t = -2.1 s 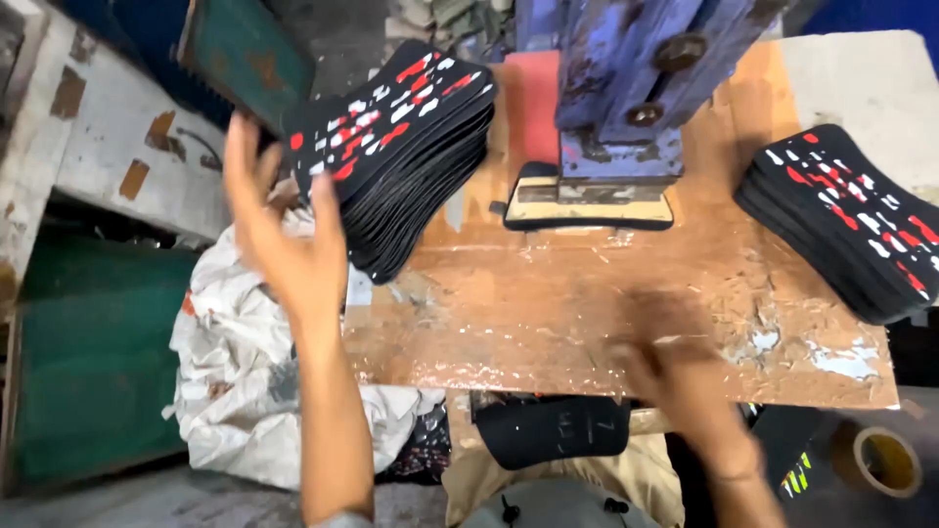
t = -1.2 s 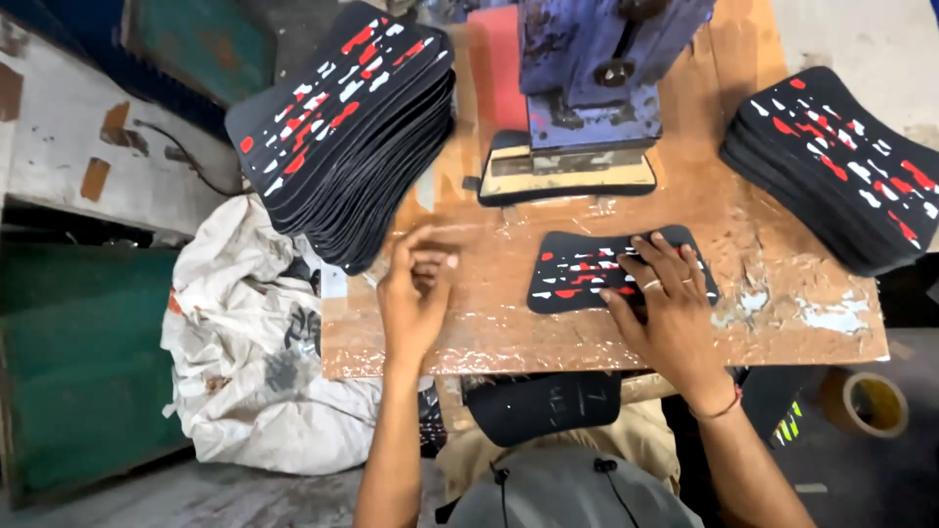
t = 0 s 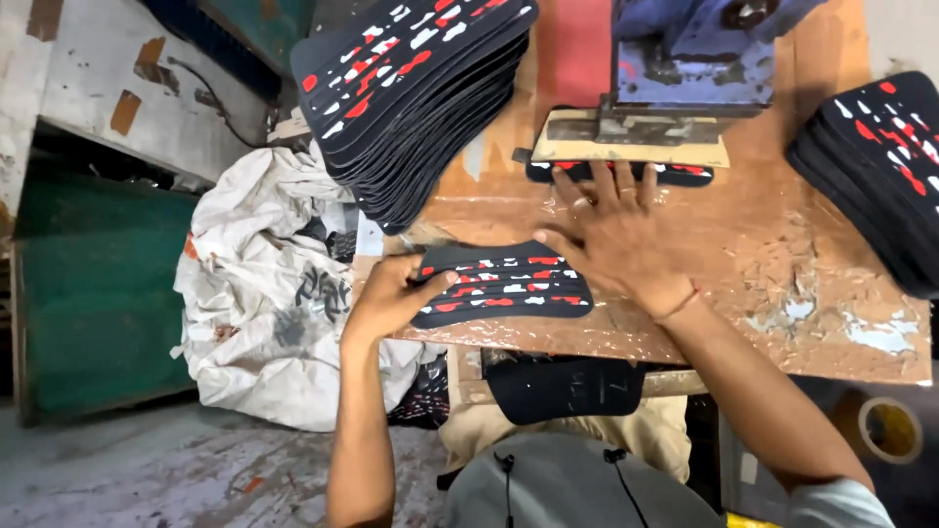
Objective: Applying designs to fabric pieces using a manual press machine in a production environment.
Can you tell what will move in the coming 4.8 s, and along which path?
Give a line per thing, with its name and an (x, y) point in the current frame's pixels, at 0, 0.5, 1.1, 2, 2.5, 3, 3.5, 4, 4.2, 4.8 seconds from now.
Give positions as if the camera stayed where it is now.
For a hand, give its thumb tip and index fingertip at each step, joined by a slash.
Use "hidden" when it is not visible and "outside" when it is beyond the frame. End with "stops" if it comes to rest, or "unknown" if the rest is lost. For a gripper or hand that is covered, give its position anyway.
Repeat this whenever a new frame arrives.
black fabric piece with red and white print: (502, 282) (498, 295) (353, 53) (372, 63) (372, 63) (372, 63) (372, 63) (372, 63) (372, 63) hidden
black fabric piece with red and white print: (622, 170) (624, 173) (624, 173) (624, 173) (616, 174) (616, 164) (494, 280) (504, 273) (504, 270) (386, 56)
black fabric piece with red and white print: (895, 147) (895, 147) (886, 149) (698, 251) (667, 261) (699, 244) (650, 174) (611, 176) stops
left hand: (451, 281)/(453, 278) (448, 300)/(451, 287) (316, 98)/(262, 42) (521, 213)/(500, 168) (537, 176)/(539, 157) (536, 159)/(539, 139) (442, 287)/(440, 287) (451, 283)/(452, 278) (451, 279)/(454, 275) (326, 91)/(309, 57)
right hand: (542, 241)/(562, 176) (609, 317)/(624, 265) (862, 197)/(891, 154) (658, 274)/(677, 236) (606, 332)/(625, 280) (617, 319)/(650, 259) (574, 232)/(603, 164) (564, 258)/(577, 199) (600, 305)/(612, 252) (605, 310)/(616, 269)

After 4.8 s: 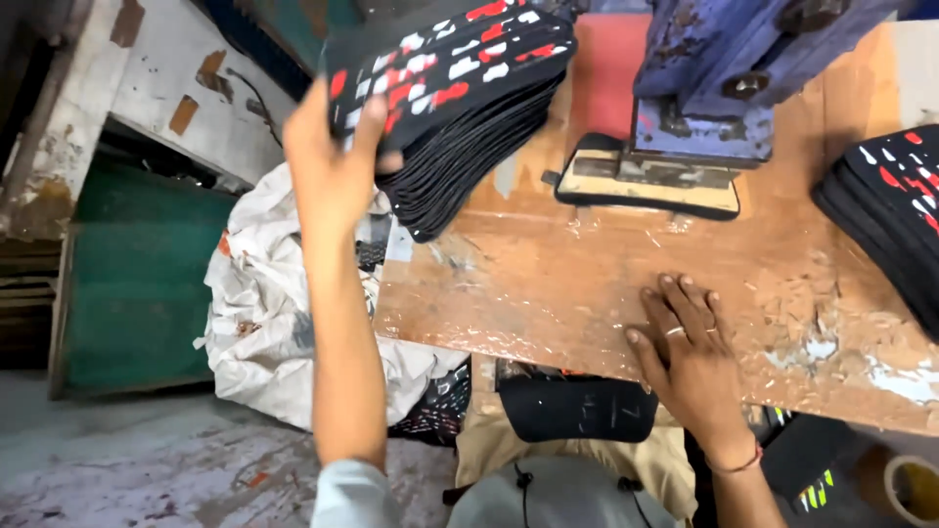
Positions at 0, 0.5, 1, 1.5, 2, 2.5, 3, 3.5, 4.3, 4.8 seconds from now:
black fabric piece with red and white print: (646, 205) (646, 205) (646, 205) (656, 197) (526, 284) (524, 278) (507, 221) (456, 64) stops
black fabric piece with red and white print: (902, 183) (895, 186) (690, 279) (690, 288) (670, 192) (659, 200) (659, 200) (659, 200) (659, 200) (589, 236)
black fabric piece with red and white print: hidden outside outside outside outside outside outside outside (703, 286) (726, 285)
left hand: (382, 100)/(369, 68) (528, 264)/(521, 233) (524, 244)/(510, 213) (575, 197)/(574, 170) (472, 283)/(471, 281) (474, 287)/(479, 279) (433, 248)/(421, 246) (503, 250)/(487, 227) (550, 220)/(521, 173) (521, 252)/(523, 212)
right hand: (633, 332)/(647, 292) (895, 224)/(920, 196) (672, 303)/(698, 274) (653, 327)/(680, 287) (602, 247)/(634, 180) (616, 318)/(630, 259) (636, 335)/(649, 289) (914, 239)/outside (661, 315)/(687, 279) (633, 357)/(677, 292)

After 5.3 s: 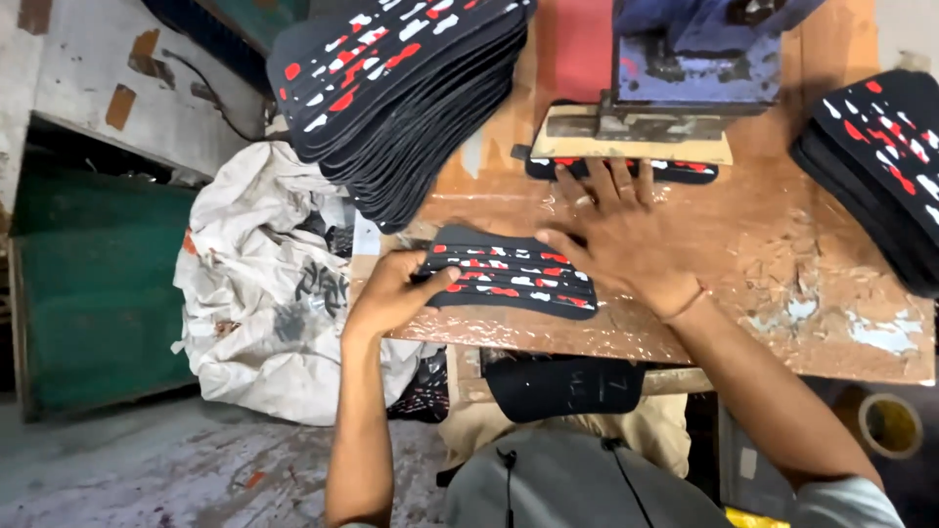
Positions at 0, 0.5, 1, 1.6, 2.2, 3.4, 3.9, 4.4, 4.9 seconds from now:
black fabric piece with red and white print: (508, 274) (505, 261) (379, 47) (379, 47) (379, 47) (379, 47) hidden hidden hidden
black fabric piece with red and white print: (622, 169) (618, 168) (618, 168) (618, 168) (629, 176) (496, 254) (373, 35) (383, 52) (383, 52)
black fabric piece with red and white print: (888, 144) (888, 144) (888, 144) (677, 262) (669, 265) (616, 172) stops
black fabric piece with red and white print: hidden hidden hidden (934, 166) (934, 166) (934, 166) (934, 166) (811, 191) (670, 251)
left hand: (455, 273)/(456, 276) (451, 264)/(454, 255) (287, 102)/(186, 33) (503, 249)/(496, 226) (542, 181)/(527, 132) (443, 266)/(445, 264) (307, 70)/(277, 23) (509, 247)/(496, 217) (492, 239)/(478, 207)
right hand: (542, 244)/(563, 175) (627, 299)/(635, 260) (655, 311)/(668, 269) (636, 311)/(670, 253) (642, 292)/(664, 252) (608, 298)/(623, 244) (609, 307)/(619, 262) (801, 221)/(805, 180) (634, 286)/(655, 248)

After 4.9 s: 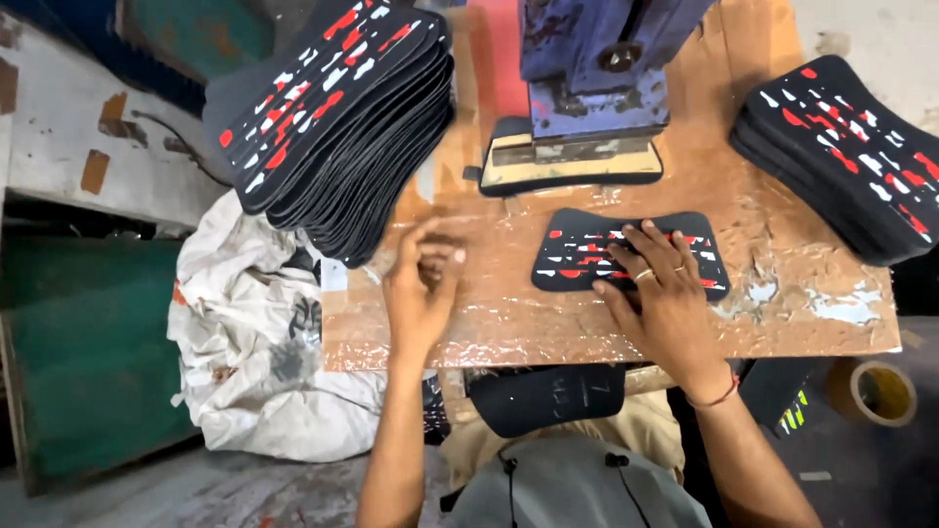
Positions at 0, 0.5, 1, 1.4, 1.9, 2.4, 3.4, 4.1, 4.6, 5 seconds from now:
black fabric piece with red and white print: (572, 182) (575, 178) (463, 293) (467, 290) (467, 292) (312, 73) (306, 89) stops
black fabric piece with red and white print: (628, 252) (629, 258) (570, 168) (576, 178) (568, 185) (568, 185) (568, 185) (528, 190) (455, 273) (456, 261)
black fabric piece with red and white print: (851, 144) (851, 144) (851, 144) (851, 144) (851, 144) (851, 144) (634, 255) (632, 251) (556, 178) (558, 185)
left hand: (456, 257)/(439, 227) (501, 188)/(497, 164) (413, 294)/(414, 294) (419, 303)/(426, 291) (417, 301)/(421, 289) (254, 114)/(230, 84) (464, 267)/(451, 240) (459, 232)/(453, 186) (411, 288)/(411, 288) (408, 282)/(410, 284)
right hand: (597, 290)/(613, 251) (571, 331)/(588, 275) (515, 233)/(531, 167) (509, 251)/(521, 192) (570, 317)/(575, 266) (569, 308)/(571, 265) (598, 289)/(610, 262) (575, 342)/(594, 275) (502, 250)/(508, 193) (568, 294)/(574, 241)

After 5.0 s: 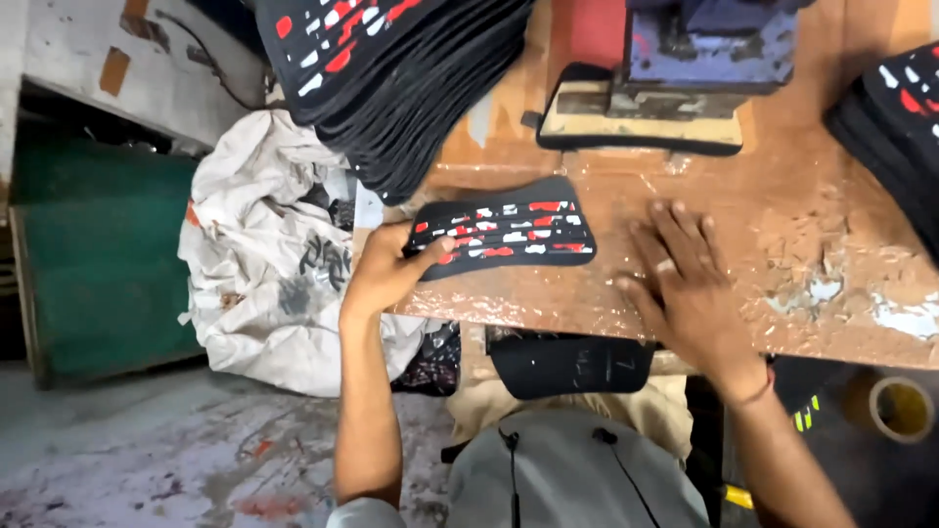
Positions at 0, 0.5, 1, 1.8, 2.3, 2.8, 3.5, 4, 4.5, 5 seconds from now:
black fabric piece with red and white print: (502, 230) (425, 77) (403, 15) (403, 15) (403, 15) (403, 15) (403, 15) hidden hidden hidden
black fabric piece with red and white print: (638, 145) (638, 145) (638, 145) (638, 145) (554, 204) (515, 264) (510, 268) (395, 24) stops
black fabric piece with red and white print: (910, 95) (910, 95) (910, 95) (689, 251) (715, 251) (644, 163) (652, 157) stops
black fabric piece with red and white print: hidden hidden hidden (938, 150) (938, 150) (938, 150) (938, 150) (938, 150) (717, 256) (696, 246)
left hand: (450, 245)/(450, 247) (353, 135)/(348, 131) (505, 229)/(497, 200) (547, 173)/(519, 125) (482, 230)/(488, 192) (464, 264)/(467, 263) (453, 275)/(451, 259) (319, 173)/(273, 143) (537, 226)/(526, 195) (551, 170)/(530, 124)
right hand: (622, 282)/(639, 226) (630, 301)/(642, 255) (885, 182)/outside (649, 282)/(671, 245) (623, 335)/(661, 266) (557, 239)/(581, 172) (640, 304)/(657, 263) (816, 249)/(906, 196) (687, 294)/(721, 247) (664, 282)/(685, 242)

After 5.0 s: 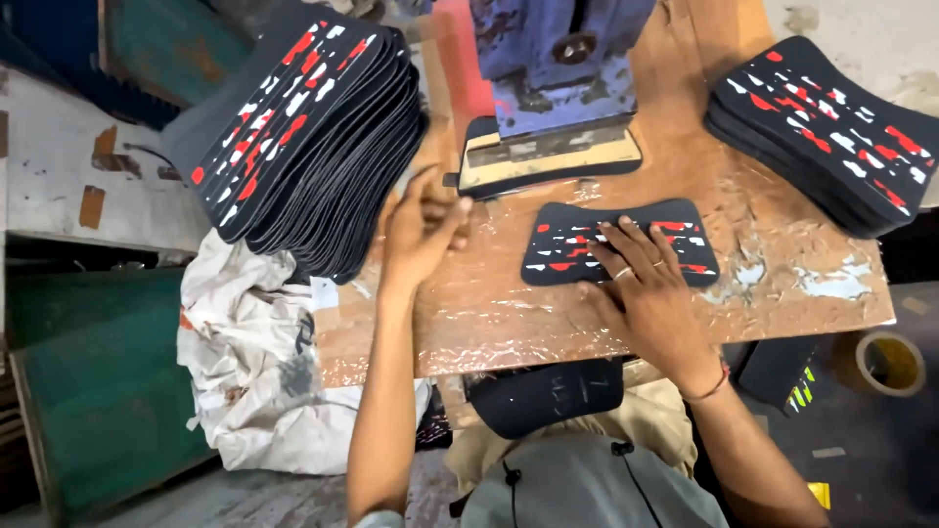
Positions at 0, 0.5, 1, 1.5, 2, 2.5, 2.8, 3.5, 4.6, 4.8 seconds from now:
black fabric piece with red and white print: (550, 177) (456, 273) (458, 297) (452, 289) (278, 103) (282, 113) stops
black fabric piece with red and white print: (619, 245) (650, 239) (556, 183) (549, 179) (549, 179) (549, 179) (549, 179) (540, 196) (459, 284) (458, 286)
black fabric piece with red and white print: (825, 125) (825, 125) (825, 125) (825, 125) (825, 125) (732, 175) (622, 237) (615, 260) (548, 177) (546, 178)
left hand: (464, 207)/(438, 169) (392, 325)/(391, 287) (411, 316)/(418, 308) (403, 311)/(407, 304) (220, 149)/(178, 107) (452, 266)/(437, 242) (451, 272)/(435, 249) (476, 231)/(476, 203) (411, 308)/(414, 302) (411, 307)/(415, 299)
right hand: (584, 289)/(594, 248) (573, 331)/(599, 259) (486, 260)/(499, 199) (562, 312)/(569, 261) (564, 318)/(569, 272) (725, 204)/(727, 169) (603, 274)/(616, 238) (558, 352)/(574, 284) (487, 256)/(494, 190) (483, 256)/(495, 196)

